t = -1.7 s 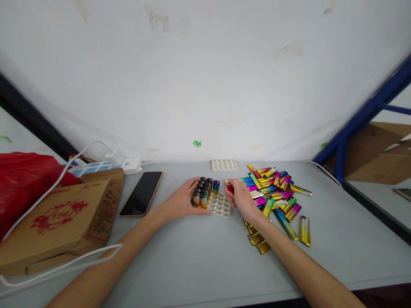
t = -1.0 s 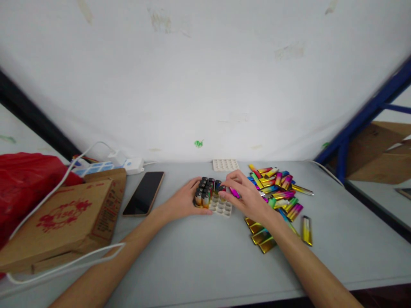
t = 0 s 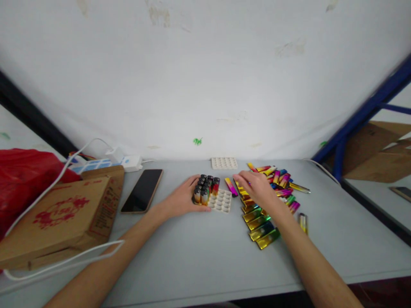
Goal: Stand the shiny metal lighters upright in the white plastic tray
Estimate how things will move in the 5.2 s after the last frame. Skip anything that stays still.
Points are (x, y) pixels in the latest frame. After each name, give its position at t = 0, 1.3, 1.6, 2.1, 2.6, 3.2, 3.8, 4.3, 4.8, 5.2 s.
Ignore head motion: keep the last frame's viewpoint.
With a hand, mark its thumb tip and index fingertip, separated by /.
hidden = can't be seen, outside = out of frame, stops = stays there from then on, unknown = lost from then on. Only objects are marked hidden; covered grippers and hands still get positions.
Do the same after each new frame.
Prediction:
magenta and gold lighter: (231, 187) (237, 182) (233, 182) (234, 186) (232, 181) (217, 190) stops
blue and gold lighter: hidden hidden hidden hidden hidden hidden hidden hidden (242, 167) (246, 176)
right hand: (231, 177)/(235, 186) (229, 172)/(234, 185) (230, 168)/(230, 190) (230, 176)/(237, 193) (233, 170)/(226, 186) (216, 187)/(219, 189) (231, 175)/(232, 179) (245, 178)/(239, 173) (244, 169)/(240, 170) (234, 170)/(241, 181)

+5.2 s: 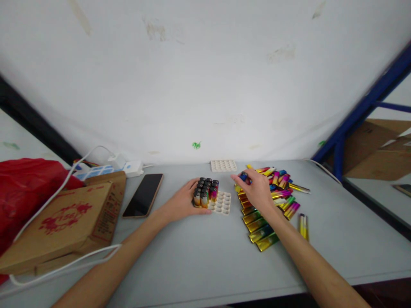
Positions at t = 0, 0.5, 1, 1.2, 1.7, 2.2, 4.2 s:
blue and gold lighter: (244, 178) (231, 186) (234, 188) (234, 188) (231, 183) (220, 195) (215, 195)
right hand: (232, 172)/(239, 183) (219, 181)/(229, 194) (223, 186)/(233, 196) (224, 186)/(233, 196) (223, 181)/(224, 185) (219, 191)/(219, 195) unknown

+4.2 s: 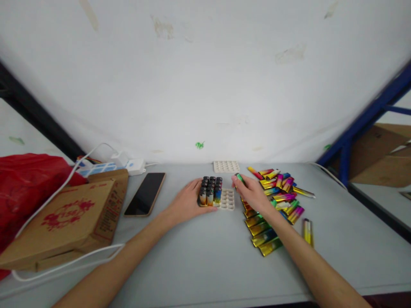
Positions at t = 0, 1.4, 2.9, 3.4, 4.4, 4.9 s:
green and gold lighter: hidden (228, 201) (213, 201) stops
red and gold lighter: (255, 173) (255, 173) (255, 173) (252, 175) (243, 178) (239, 183)
left hand: (216, 209)/(210, 182) (209, 209)/(209, 185) (206, 208)/(208, 186) (213, 212)/(210, 183) stops

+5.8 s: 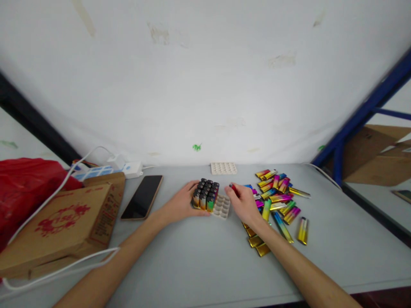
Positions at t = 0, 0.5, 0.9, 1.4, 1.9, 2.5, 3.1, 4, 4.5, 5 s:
red and gold lighter: (234, 189) (228, 192) (224, 191) (222, 192) (221, 188) stops
blue and gold lighter: hidden hidden hidden hidden (242, 188) (243, 178) (242, 181) (237, 188) (235, 189) (234, 190)
right hand: (224, 186)/(234, 198) (226, 181)/(229, 193) (224, 184)/(229, 194) (219, 193)/(222, 197) (245, 185)/(240, 186) (245, 181)/(242, 179) (240, 170)/(237, 176) (226, 182)/(238, 195) stops

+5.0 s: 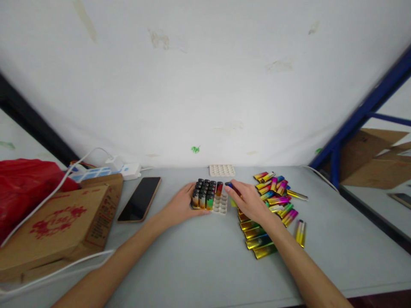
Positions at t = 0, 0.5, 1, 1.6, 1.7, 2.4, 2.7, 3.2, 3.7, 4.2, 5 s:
blue and gold lighter: (232, 192) (229, 192) (224, 194) (219, 193) stops
magenta and gold lighter: hidden hidden hidden hidden hidden (246, 194) (244, 186) (241, 177) (238, 186) (237, 187) (236, 192)
right hand: (225, 187)/(233, 197) (224, 184)/(236, 197) (221, 192)/(225, 198) (216, 195)/(221, 194) (215, 195)/(220, 195) (246, 196)/(244, 194) (244, 188)/(242, 187) (241, 173)/(239, 180) (237, 175)/(231, 185) (225, 181)/(235, 197) (225, 187)/(237, 200)

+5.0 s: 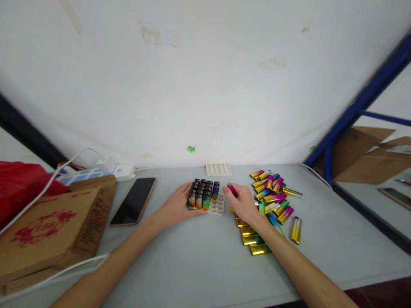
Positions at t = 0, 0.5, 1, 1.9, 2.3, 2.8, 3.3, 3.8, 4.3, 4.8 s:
magenta and gold lighter: (232, 191) (232, 190) (227, 195) (216, 196) stops
silver and gold lighter: hidden hidden hidden hidden hidden (246, 200) (244, 183) (241, 185) (230, 188) (230, 189)
right hand: (221, 186)/(233, 199) (221, 187)/(231, 199) (220, 187)/(226, 196) (214, 193)/(223, 199) (212, 197)/(215, 198) (238, 194)/(238, 196) (242, 187)/(240, 187) (232, 173)/(235, 185) (218, 183)/(232, 199) (219, 186)/(231, 200)

